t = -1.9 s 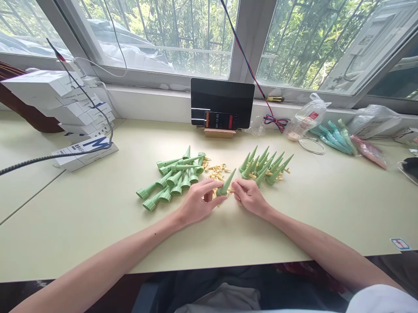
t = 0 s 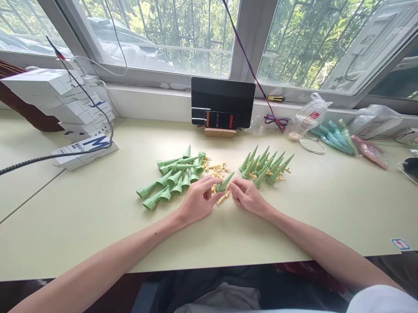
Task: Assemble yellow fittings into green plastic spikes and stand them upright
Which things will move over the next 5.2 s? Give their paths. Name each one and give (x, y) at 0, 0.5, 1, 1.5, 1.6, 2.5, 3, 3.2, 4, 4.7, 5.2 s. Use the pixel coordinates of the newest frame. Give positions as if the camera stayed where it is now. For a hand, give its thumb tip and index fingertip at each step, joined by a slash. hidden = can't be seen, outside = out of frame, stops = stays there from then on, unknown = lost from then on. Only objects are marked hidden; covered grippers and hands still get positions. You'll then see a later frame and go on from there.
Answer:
green plastic spike: (225, 183) (221, 177) (229, 190) (224, 182) (221, 177) (225, 184) (220, 175) (221, 175) (227, 187) (222, 175) (225, 181)
right hand: (230, 185)/(231, 193) (229, 186)/(228, 187) (230, 184)/(238, 196) (230, 183)/(232, 192) (230, 184)/(229, 186) (231, 183)/(236, 196) (231, 184)/(231, 188) (230, 186)/(229, 187) (233, 185)/(239, 200) (230, 184)/(228, 186) (229, 185)/(235, 197)

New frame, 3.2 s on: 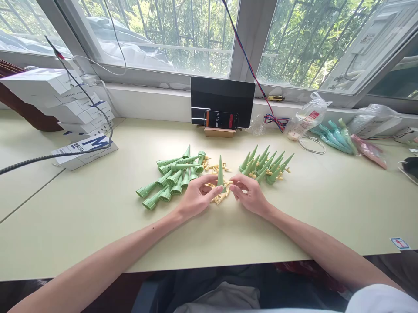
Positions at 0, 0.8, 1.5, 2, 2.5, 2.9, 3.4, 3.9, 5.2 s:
green plastic spike: (221, 175) (226, 187) (221, 175) (224, 181) (223, 177) (223, 175) (225, 179) (227, 182) (225, 178)
yellow fitting: (228, 183) (231, 193) (227, 184) (228, 189) (229, 186) (229, 185) (229, 188) (230, 191) (230, 187)
left hand: (224, 188)/(225, 181) (225, 197)/(229, 189) (224, 190)/(222, 182) (225, 193)/(223, 185) (224, 191)/(223, 183) (225, 190)/(225, 182) (227, 194)/(226, 185) (225, 193)/(227, 184) (225, 189)/(225, 183)
right hand: (230, 186)/(229, 187) (233, 185)/(239, 200) (230, 184)/(228, 185) (229, 184)/(235, 197) (231, 180)/(234, 195) (232, 186)/(230, 190) (230, 186)/(235, 198) (228, 184)/(235, 195) (230, 185)/(238, 198)

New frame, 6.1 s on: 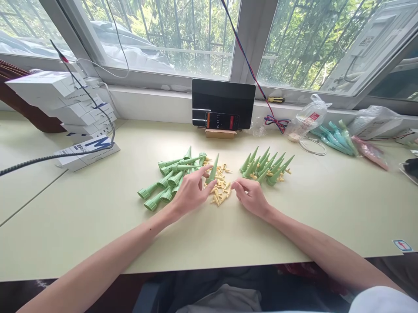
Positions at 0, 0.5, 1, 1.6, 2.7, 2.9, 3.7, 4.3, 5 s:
green plastic spike: (213, 172) (208, 180) (206, 170) stops
left hand: (216, 181)/(213, 167) (214, 184)/(212, 181) (216, 186)/(215, 185) (225, 223)/(228, 229) (218, 189)/(217, 195) (218, 189)/(215, 196) (216, 188)/(213, 196) (206, 189)/(210, 196) (207, 189)/(208, 197)
right hand: (234, 182)/(234, 193) (234, 181)/(234, 194) (233, 181)/(232, 187) (225, 190)/(223, 189) stops

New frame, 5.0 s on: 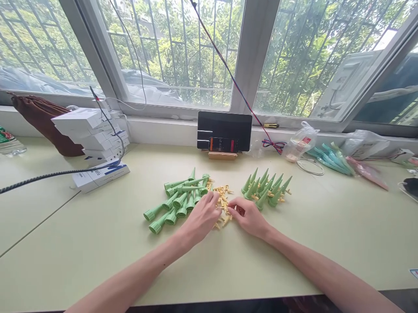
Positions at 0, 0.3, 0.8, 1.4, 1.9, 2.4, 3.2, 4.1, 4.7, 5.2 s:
green plastic spike: (212, 190) (212, 190) (212, 190) (212, 190) (212, 190) (214, 197) (226, 195) stops
left hand: (212, 210)/(213, 219) (211, 209)/(216, 217) (216, 207)/(221, 213) (225, 211)/(232, 215) (221, 203)/(218, 201) (215, 207)/(212, 203) (222, 208)/(223, 204) (227, 205)/(226, 196) (227, 206)/(224, 199) (229, 208)/(226, 200)
right hand: (230, 208)/(228, 211) (230, 207)/(228, 210) (230, 207)/(229, 209) (230, 210)/(224, 208) (234, 204)/(232, 200) (234, 205)/(234, 205) (233, 205)/(232, 208) (234, 207)/(232, 208) (237, 206)/(232, 204) (236, 205)/(231, 203)

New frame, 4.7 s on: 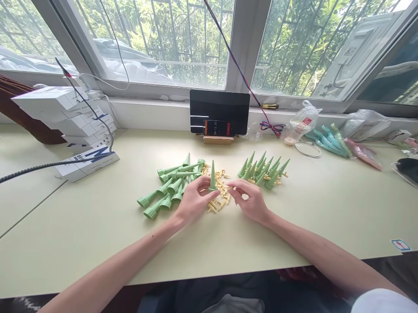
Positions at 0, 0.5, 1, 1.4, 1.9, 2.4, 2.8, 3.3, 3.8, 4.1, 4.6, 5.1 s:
green plastic spike: (213, 177) (215, 179) (215, 179) (217, 180) (218, 182) stops
right hand: (231, 190)/(226, 188) (230, 190)/(225, 187) (231, 189)/(228, 185) (229, 190)/(227, 187) (228, 191)/(227, 189) (229, 191)/(228, 188) (228, 190)/(227, 190) (228, 191)/(227, 187) (228, 191)/(227, 190) (227, 193)/(226, 192) (229, 190)/(231, 201) (229, 191)/(229, 190)

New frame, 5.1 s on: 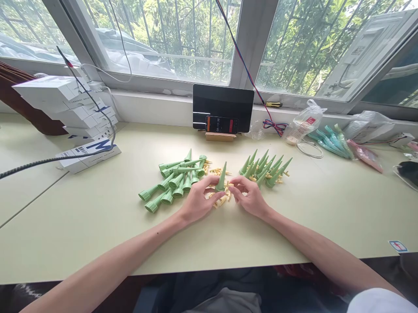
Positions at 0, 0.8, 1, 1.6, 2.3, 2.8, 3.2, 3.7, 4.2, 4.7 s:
right hand: (230, 188)/(230, 186) (232, 184)/(235, 195) (229, 188)/(230, 185) (232, 185)/(235, 197) (229, 188)/(231, 187) (232, 185)/(237, 198) (229, 188)/(230, 188) (230, 187)/(232, 190) (232, 186)/(236, 197) (229, 188)/(229, 188)

